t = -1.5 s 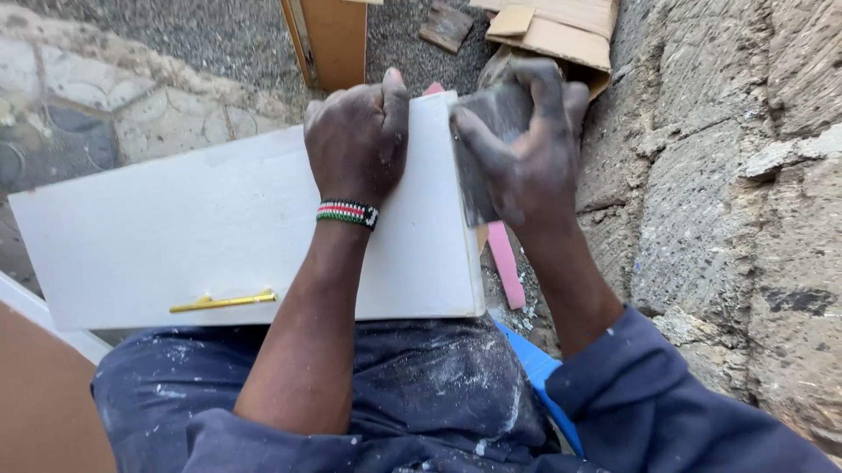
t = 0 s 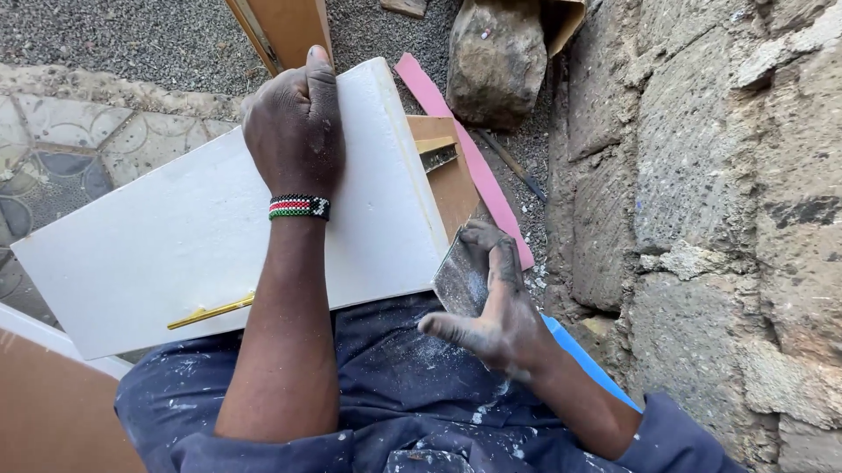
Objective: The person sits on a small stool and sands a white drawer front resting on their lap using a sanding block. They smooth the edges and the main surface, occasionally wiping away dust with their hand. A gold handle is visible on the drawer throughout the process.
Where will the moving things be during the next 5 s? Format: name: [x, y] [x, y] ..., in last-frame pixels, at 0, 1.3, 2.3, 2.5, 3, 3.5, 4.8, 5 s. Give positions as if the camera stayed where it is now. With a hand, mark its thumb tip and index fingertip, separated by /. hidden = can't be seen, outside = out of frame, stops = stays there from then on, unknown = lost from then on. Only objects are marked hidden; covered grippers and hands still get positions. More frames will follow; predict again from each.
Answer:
white drawer with gold handle: [243, 226] [206, 246] [231, 234] [235, 229] [229, 248] [228, 241] [123, 224] [127, 229]
dark grey sanding block: [463, 276] [448, 294] [442, 207] [438, 211] [421, 211] [410, 188] [250, 16] [269, 33]
left hand: [316, 51]/[309, 118] [315, 60]/[329, 115] [286, 179]/[240, 145] [295, 192]/[249, 170] [227, 270]/[229, 286] [291, 279]/[266, 287] [216, 164]/[195, 200] [224, 160]/[213, 191]
right hand: [425, 325]/[472, 225] [424, 334]/[442, 266] [407, 236]/[449, 149] [391, 236]/[421, 142] [379, 257]/[434, 158] [383, 214]/[430, 135] [244, 47]/outside [254, 67]/outside

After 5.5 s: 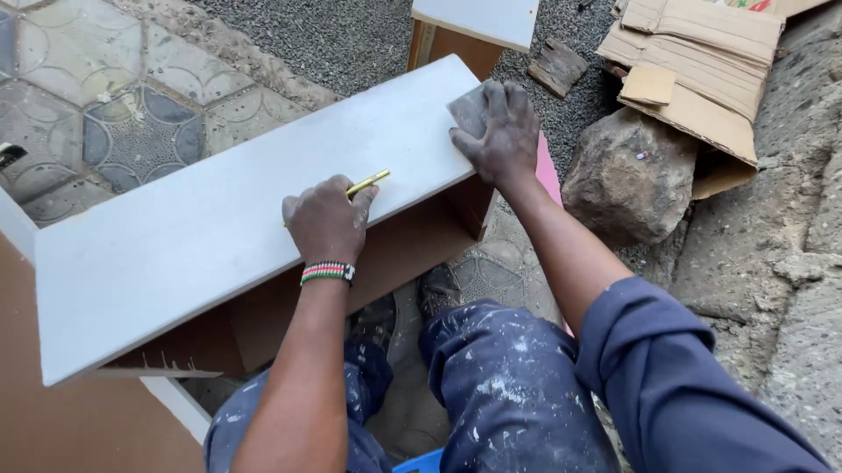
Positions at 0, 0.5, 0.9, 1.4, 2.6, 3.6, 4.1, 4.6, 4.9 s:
white drawer with gold handle: [257, 217] [254, 234] [259, 246] [293, 289] [296, 298] [286, 292] [301, 293] [310, 289] [312, 285]
dark grey sanding block: [474, 112] [480, 129] [489, 156] [517, 222] [527, 207] [478, 265] [483, 271] [526, 255] [503, 267]
left hand: [373, 187]/[349, 205] [389, 197]/[357, 226] [397, 215]/[369, 237] [446, 268]/[405, 287] [428, 256]/[415, 273] [390, 171]/[392, 183] [405, 293]/[409, 293] [416, 260]/[412, 260] [436, 274]/[438, 269]
right hand: [454, 134]/[484, 89] [461, 147]/[487, 112] [465, 168]/[494, 137] [502, 247]/[507, 207] [507, 234]/[530, 197] [451, 281]/[482, 220] [458, 282]/[488, 224] [500, 245]/[553, 216] [470, 268]/[526, 234]

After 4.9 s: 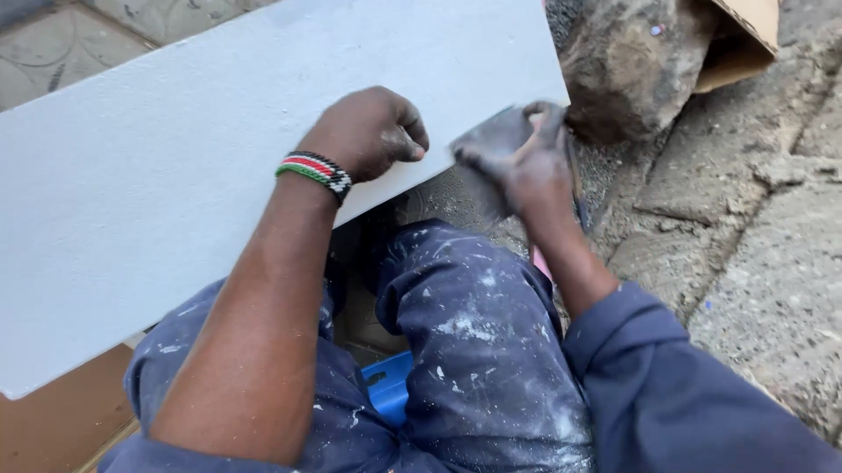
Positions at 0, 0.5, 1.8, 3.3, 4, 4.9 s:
dark grey sanding block: [497, 155] [562, 143] [561, 88] [486, 150] [506, 126] [549, 112]
left hand: [416, 159]/[418, 152] [421, 155]/[417, 152] [409, 77]/[399, 93] [442, 100]/[439, 111] [436, 94]/[431, 101] [421, 134]/[399, 62]
right hand: [457, 154]/[529, 113] [536, 123]/[605, 106] [572, 135]/[553, 71] [494, 174]/[472, 156] [501, 149]/[484, 105] [535, 126]/[518, 89]

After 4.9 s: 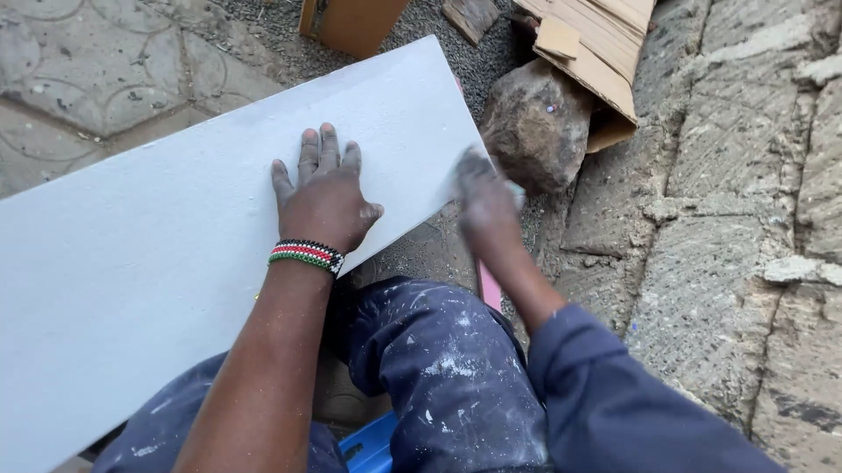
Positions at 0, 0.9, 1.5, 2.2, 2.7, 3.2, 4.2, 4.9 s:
white drawer with gold handle: [217, 263] [151, 245] [168, 249] [193, 259] [176, 270] [171, 274] [163, 267] [172, 260]
dark grey sanding block: [482, 181] [470, 150] [441, 154] [446, 113] [350, 151] [281, 183] [425, 89] [318, 99]
left hand: [377, 208]/[351, 148] [372, 192]/[352, 151] [323, 147]/[263, 98] [289, 166]/[250, 113] [274, 137]/[251, 111] [255, 105]/[241, 98] [272, 108]/[262, 110] [266, 86]/[266, 95]
right hand: [472, 193]/[454, 164] [460, 170]/[452, 140] [429, 130]/[462, 107] [400, 119]/[411, 81] [328, 145]/[330, 122] [229, 159]/[204, 106] [400, 55]/[429, 18] [268, 93]/[283, 79]

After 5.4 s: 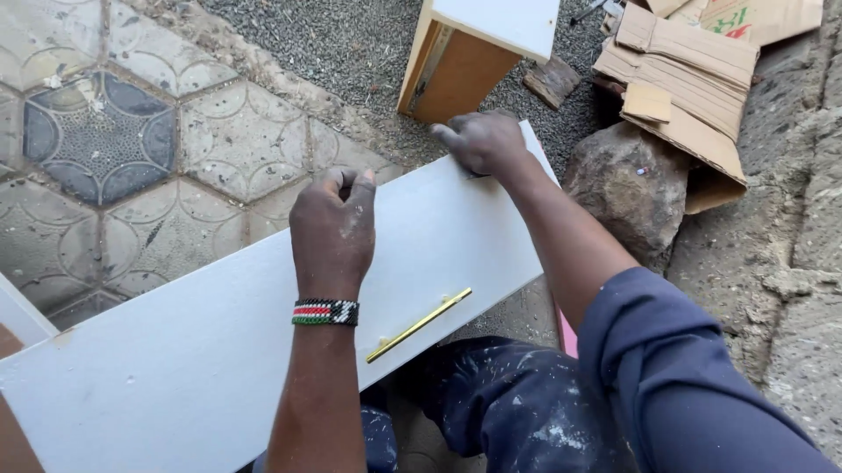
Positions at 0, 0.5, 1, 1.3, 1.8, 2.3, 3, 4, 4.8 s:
white drawer with gold handle: [289, 315] [291, 319] [300, 317] [297, 316] [287, 319] [307, 321] [303, 318] [285, 325] [310, 312]
dark grey sanding block: [479, 152] [493, 135] [445, 166] [484, 170] [523, 169] [550, 171] [489, 192] [540, 166] [508, 209]
left hand: [359, 172]/[365, 180] [369, 181]/[370, 196] [328, 169]/[325, 172] [384, 165]/[370, 164] [381, 170]/[381, 170] [377, 171]/[388, 187] [394, 181]/[391, 210] [330, 143]/[347, 159] [409, 219]/[403, 228]
right hand: [441, 136]/[454, 132] [465, 100]/[466, 102] [421, 149]/[418, 113] [472, 147]/[478, 123] [498, 147]/[509, 110] [534, 138]/[555, 102] [462, 178]/[475, 170] [537, 127]/[560, 111] [478, 188]/[536, 162]

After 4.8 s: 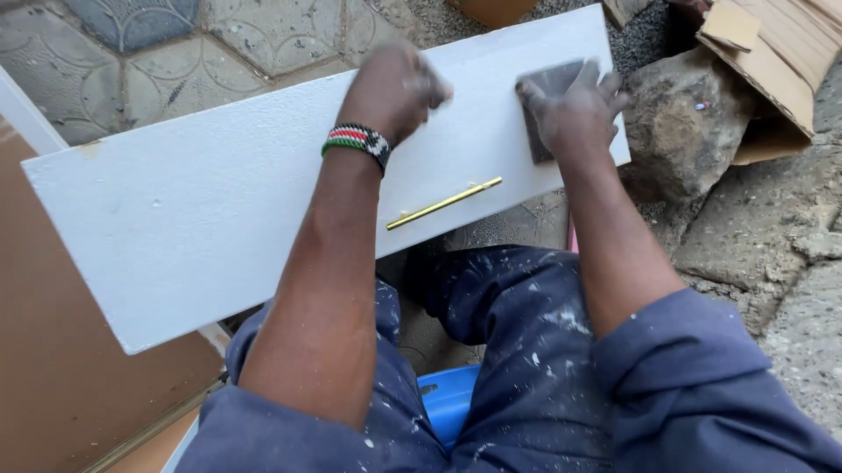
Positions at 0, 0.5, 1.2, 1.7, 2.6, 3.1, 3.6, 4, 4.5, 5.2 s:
white drawer with gold handle: [335, 177] [353, 169] [306, 181] [308, 183] [307, 184] [310, 184] [310, 185] [314, 179] [323, 175] [337, 175]
dark grey sanding block: [553, 110] [549, 184] [523, 191] [527, 200] [532, 190] [530, 203] [530, 202] [529, 203] [529, 197] [566, 104]
left hand: [449, 95]/[441, 104] [456, 187]/[458, 187] [457, 163]/[455, 178] [462, 175]/[455, 177] [481, 181]/[467, 190] [471, 177]/[474, 199] [471, 178]/[476, 199] [472, 178]/[474, 198] [474, 178]/[467, 183] [448, 102]/[441, 130]
right hand: [525, 80]/[595, 61] [530, 157]/[587, 141] [494, 188]/[526, 138] [499, 182]/[534, 162] [512, 161]/[540, 153] [496, 182]/[524, 166] [499, 183]/[526, 167] [499, 183]/[524, 167] [498, 181]/[527, 149] [541, 108]/[548, 83]

